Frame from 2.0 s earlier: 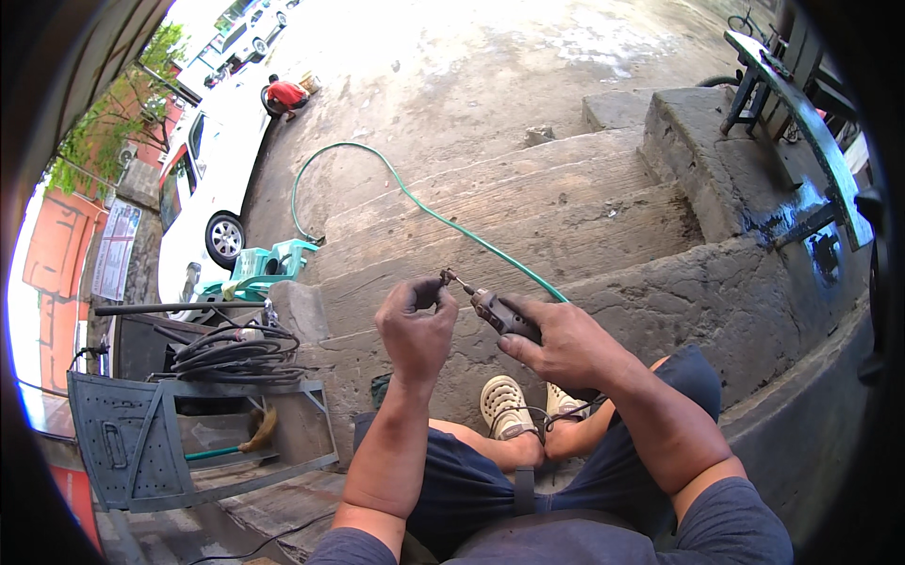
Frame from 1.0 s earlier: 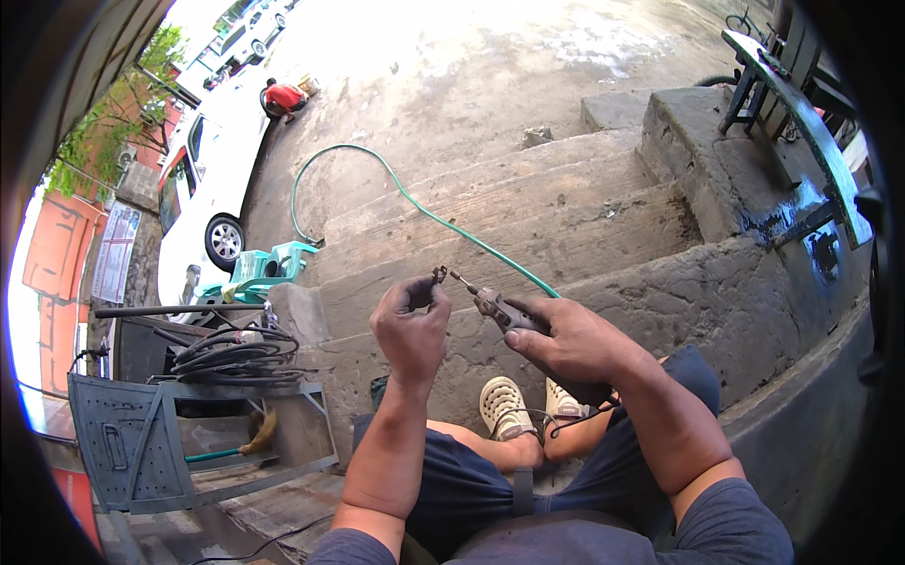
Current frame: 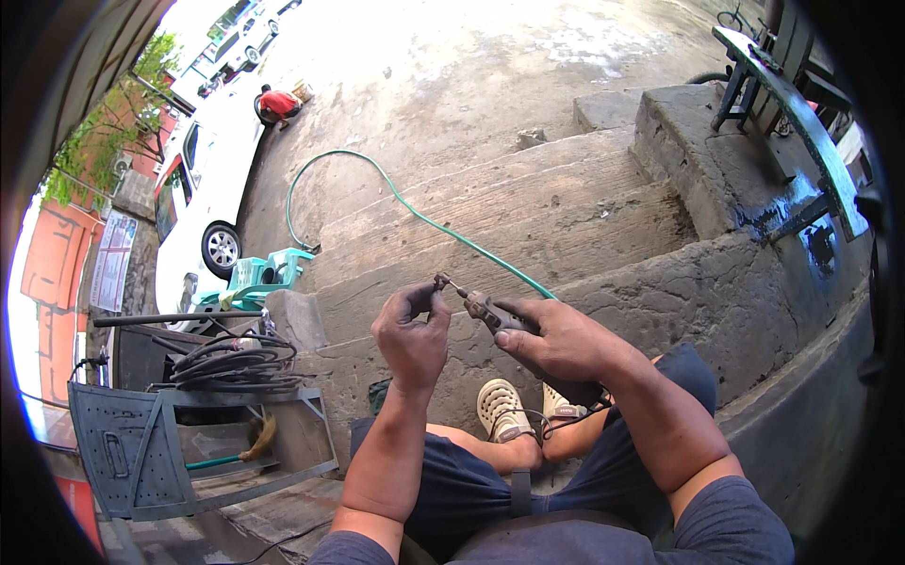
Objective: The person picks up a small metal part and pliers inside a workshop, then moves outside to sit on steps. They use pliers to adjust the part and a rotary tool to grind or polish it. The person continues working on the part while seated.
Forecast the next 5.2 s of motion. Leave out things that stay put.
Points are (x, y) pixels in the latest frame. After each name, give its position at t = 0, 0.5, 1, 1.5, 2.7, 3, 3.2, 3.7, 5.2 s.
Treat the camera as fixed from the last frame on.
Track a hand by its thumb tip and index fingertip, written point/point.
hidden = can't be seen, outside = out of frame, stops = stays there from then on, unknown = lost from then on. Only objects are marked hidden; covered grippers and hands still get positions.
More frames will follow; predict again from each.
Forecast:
small metal part: (438, 282) (437, 283) (437, 282) (428, 281) (427, 295) (422, 290) (428, 285) stops
left hand: (436, 293)/(431, 287) (435, 293)/(429, 286) (435, 295)/(429, 288) (425, 293)/(420, 286) (417, 298)/(421, 292) (420, 295)/(417, 289) (426, 297)/(420, 290) stops
right hand: (498, 336)/(504, 326) (496, 337)/(502, 325) (498, 337)/(502, 323) (510, 335)/(516, 321) (501, 348)/(496, 306) (505, 345)/(501, 301) (500, 346)/(501, 313) (495, 345)/(497, 317) (494, 351)/(492, 315)

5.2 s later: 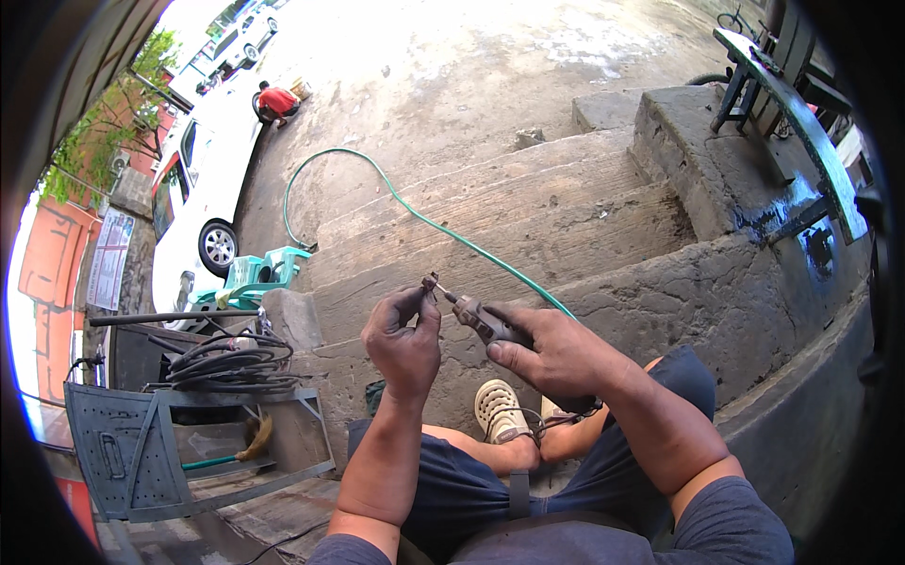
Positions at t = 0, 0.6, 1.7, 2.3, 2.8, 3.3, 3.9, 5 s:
dark corded rotary tool: (502, 329) (502, 329) (543, 323) (546, 313) (564, 262) (537, 274) (539, 304) (481, 170)
small metal part: (428, 284) (429, 284) (404, 282) (416, 294) (411, 332) (320, 523) hidden (334, 332)
left hand: (427, 298)/(420, 292) (427, 298)/(419, 293) (398, 290)/(398, 282) (406, 294)/(407, 282) (418, 337)/(407, 317) (330, 521)/(322, 518) outside (319, 337)/(330, 328)
right hand: (493, 354)/(491, 317) (491, 351)/(491, 319) (536, 273)/(527, 305) (552, 270)/(532, 302) (556, 263)/(559, 225) (531, 266)/(522, 230) (525, 326)/(527, 278) (451, 126)/(451, 154)

